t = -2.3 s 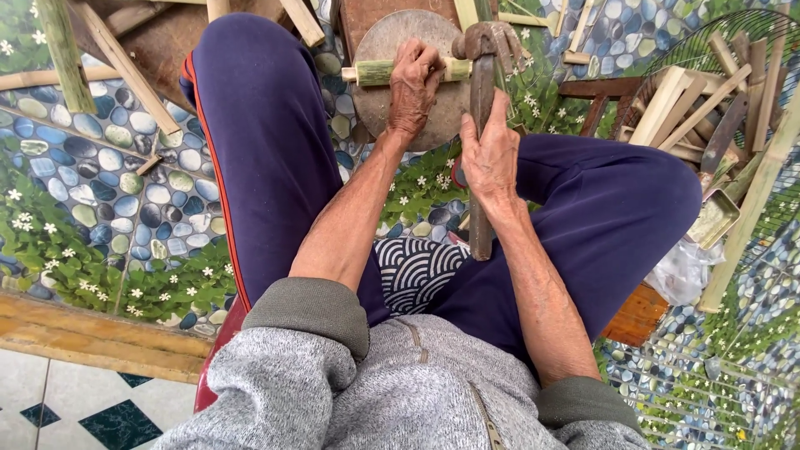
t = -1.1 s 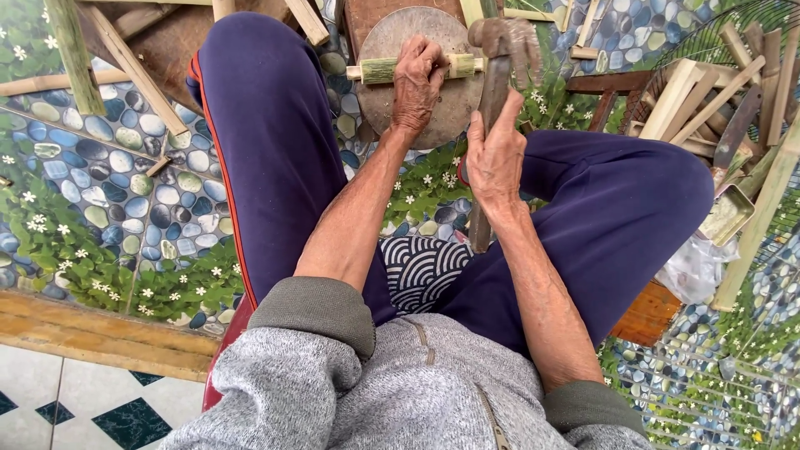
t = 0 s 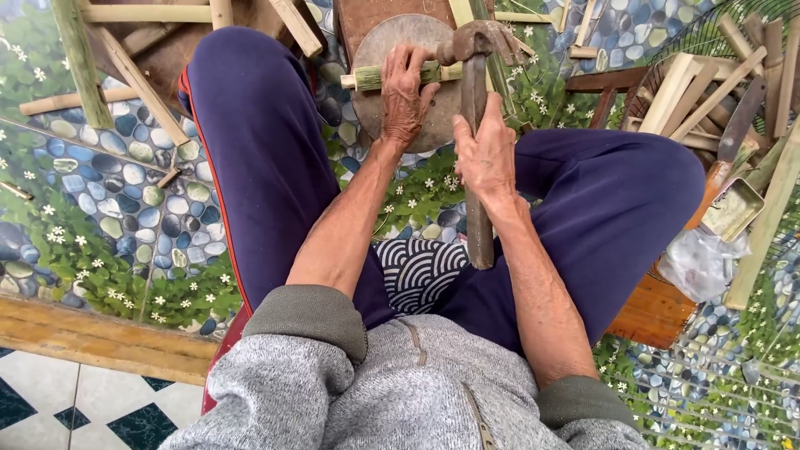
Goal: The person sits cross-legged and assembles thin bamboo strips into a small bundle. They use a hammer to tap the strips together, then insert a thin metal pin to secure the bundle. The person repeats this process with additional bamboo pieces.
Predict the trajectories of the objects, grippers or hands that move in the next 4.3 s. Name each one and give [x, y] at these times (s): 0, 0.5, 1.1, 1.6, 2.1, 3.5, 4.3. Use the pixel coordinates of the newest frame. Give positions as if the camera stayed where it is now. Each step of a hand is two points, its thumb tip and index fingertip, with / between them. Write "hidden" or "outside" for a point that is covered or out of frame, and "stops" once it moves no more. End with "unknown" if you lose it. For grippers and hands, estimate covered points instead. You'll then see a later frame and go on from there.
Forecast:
left hand: [432, 83]/[433, 59] [431, 84]/[432, 67] [440, 76]/[435, 64] [434, 72]/[432, 68] [429, 86]/[431, 66] [420, 77]/[418, 68] [423, 75]/[418, 68]

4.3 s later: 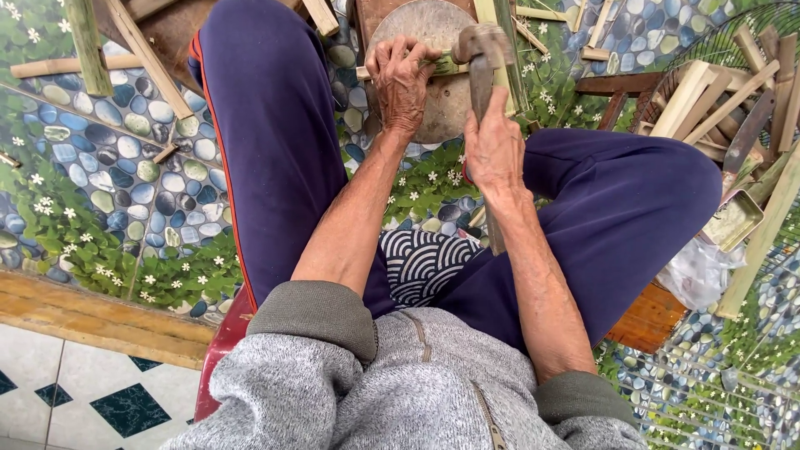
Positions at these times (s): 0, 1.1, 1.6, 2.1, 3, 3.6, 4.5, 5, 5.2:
claw hammer with wooden handle: [482, 115] [483, 109] [506, 95] [565, 89] [481, 82] [464, 117] stops
bundle of green bamboo strips: [421, 65] [418, 67] [424, 69] [427, 65] outside outside outside outside outside
left hand: [439, 63]/[435, 55] [437, 55]/[434, 54] [437, 68]/[432, 59] [433, 56]/[439, 51] outside outside outside outside outside
right hand: [471, 110]/[489, 102] [472, 106]/[494, 79] [490, 88]/[497, 87] [550, 67]/[550, 61] [467, 74]/[490, 31] outside outside outside outside

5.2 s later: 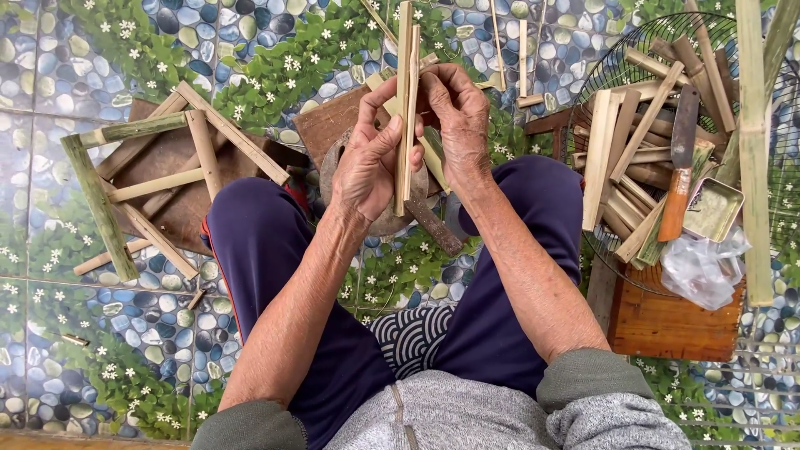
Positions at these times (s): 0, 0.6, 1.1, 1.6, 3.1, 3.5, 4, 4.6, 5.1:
bundle of green bamboo strips: [408, 108] [405, 109] [403, 119] [396, 107] [401, 120] [419, 119] [345, 102] [278, 145] [342, 128]
left hand: [402, 119]/[399, 84] [402, 120]/[394, 85] [400, 124]/[393, 85] [393, 121]/[389, 98] [386, 122]/[408, 111] [403, 125]/[408, 113] [342, 105]/[354, 112] [293, 163]/[326, 166] [341, 134]/[355, 147]
right hand: [426, 77]/[419, 82] [423, 80]/[417, 79] [419, 83]/[414, 82] [428, 80]/[424, 66] [437, 92]/[430, 100] [440, 97]/[439, 91] [480, 131]/[477, 129] [473, 135]/[475, 134] [471, 125]/[467, 113]

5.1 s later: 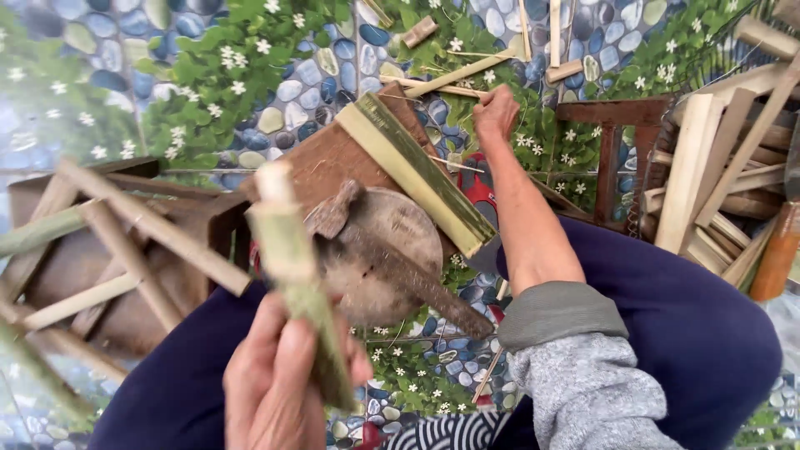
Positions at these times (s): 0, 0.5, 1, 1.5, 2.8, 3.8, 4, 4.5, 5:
bundle of green bamboo strips: [304, 288] [298, 346] [367, 346] [361, 312] [365, 300] [361, 269] [360, 288] [341, 317] [330, 324]
thin metal pin: hidden hidden [405, 318] [374, 319] [373, 281] [369, 271] [362, 284] [338, 305] [351, 300]
left hand: [302, 315]/[332, 305] [279, 379]/[310, 339] [355, 388]/[379, 315] [360, 341]/[365, 282] [364, 300]/[367, 264] [365, 253]/[364, 233] [373, 264]/[365, 247] [343, 294]/[335, 267] [329, 322]/[338, 334]
right hand: [490, 116]/[484, 101] [438, 152]/[424, 143] [410, 316]/[413, 314] [378, 315]/[381, 314] [382, 272]/[385, 284] [374, 261]/[377, 275] [361, 276]/[372, 286] [347, 305]/[352, 302] [355, 298]/[363, 280]

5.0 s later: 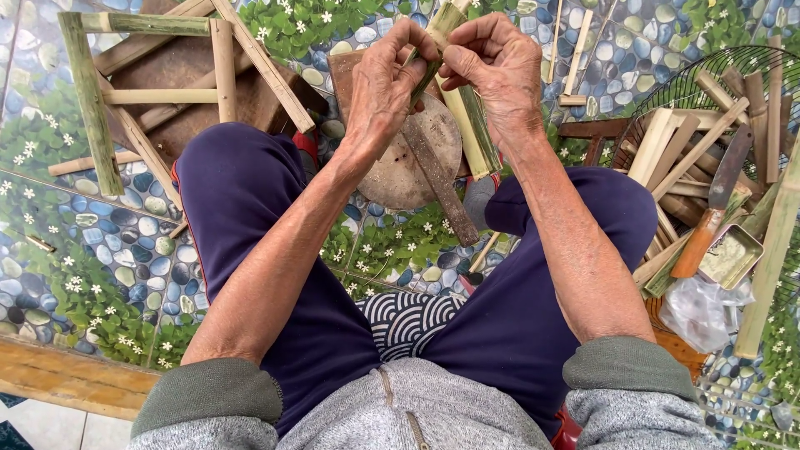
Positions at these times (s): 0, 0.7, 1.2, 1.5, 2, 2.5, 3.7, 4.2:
claw hammer with wooden handle: [431, 167] [431, 167] [431, 167] [432, 163] [439, 140] [485, 108] [644, 129] [631, 124]
bundle of green bamboo strips: [422, 65] [411, 59] [380, 40] [372, 33] [376, 26] [375, 51] [400, 41] [443, 83]
thin metal pin: [440, 55] [430, 60] [410, 21] [399, 12] [400, 7] outside [423, 30] [470, 79]
left hand: [426, 57]/[431, 62] [430, 64]/[427, 55] [400, 28]/[398, 30] [391, 17]/[389, 23] [391, 14]/[387, 22] [390, 5]/[386, 10] [419, 35]/[414, 34] [464, 87]/[464, 84]
right hand: [446, 49]/[453, 42] [437, 51]/[442, 55] [434, 75]/[432, 86] [402, 155]/[427, 135] [420, 130]/[428, 124] [480, 53]/[472, 71] [656, 89]/[689, 87] [477, 73]/[482, 65]

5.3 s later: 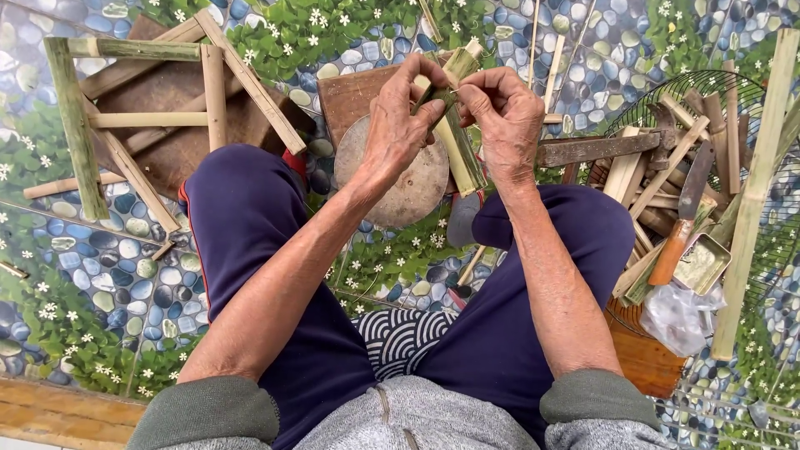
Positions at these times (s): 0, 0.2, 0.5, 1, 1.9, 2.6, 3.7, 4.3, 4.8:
bundle of green bamboo strips: [430, 98] [433, 100] [431, 100] [427, 99] [412, 113] [409, 113] [411, 105] [412, 107] [415, 110]
left hand: [435, 106]/[442, 88] [438, 105]/[430, 65] [436, 101]/[444, 84] [436, 98]/[445, 81] [437, 102]/[440, 85] [433, 97]/[439, 80] [437, 90]/[441, 66] [450, 92]/[447, 89] [464, 89]/[452, 95]
right hand: [460, 86]/[464, 88] [464, 83]/[466, 86] [461, 82]/[465, 88] [459, 82]/[461, 88] [450, 90]/[456, 93] [439, 98]/[448, 94] [457, 88]/[465, 88] stops

